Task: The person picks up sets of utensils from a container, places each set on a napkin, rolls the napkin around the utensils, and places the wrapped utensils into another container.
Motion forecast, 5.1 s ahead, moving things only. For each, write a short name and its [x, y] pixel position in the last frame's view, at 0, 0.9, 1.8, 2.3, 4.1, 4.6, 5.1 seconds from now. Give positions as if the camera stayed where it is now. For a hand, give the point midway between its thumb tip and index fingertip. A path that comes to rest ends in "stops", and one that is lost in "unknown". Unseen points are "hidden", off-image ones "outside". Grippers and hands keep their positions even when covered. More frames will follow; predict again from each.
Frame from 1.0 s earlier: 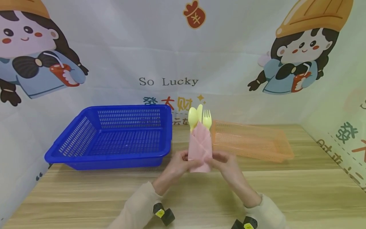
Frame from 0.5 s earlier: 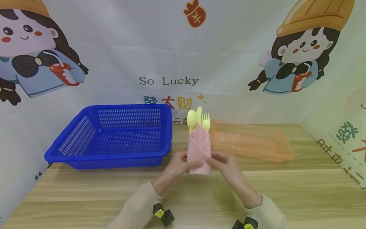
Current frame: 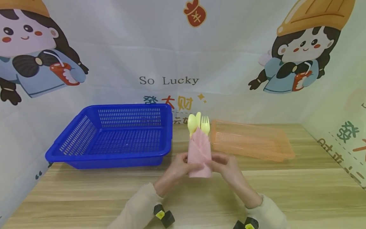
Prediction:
yellow utensils wrapped in pink napkin: [200, 148] [156, 113] [141, 127] [142, 130] hidden hidden hidden
left hand: [196, 159] [158, 125] [140, 133] [141, 136] unknown
right hand: [200, 156] [181, 137] [160, 134] [163, 134] stops

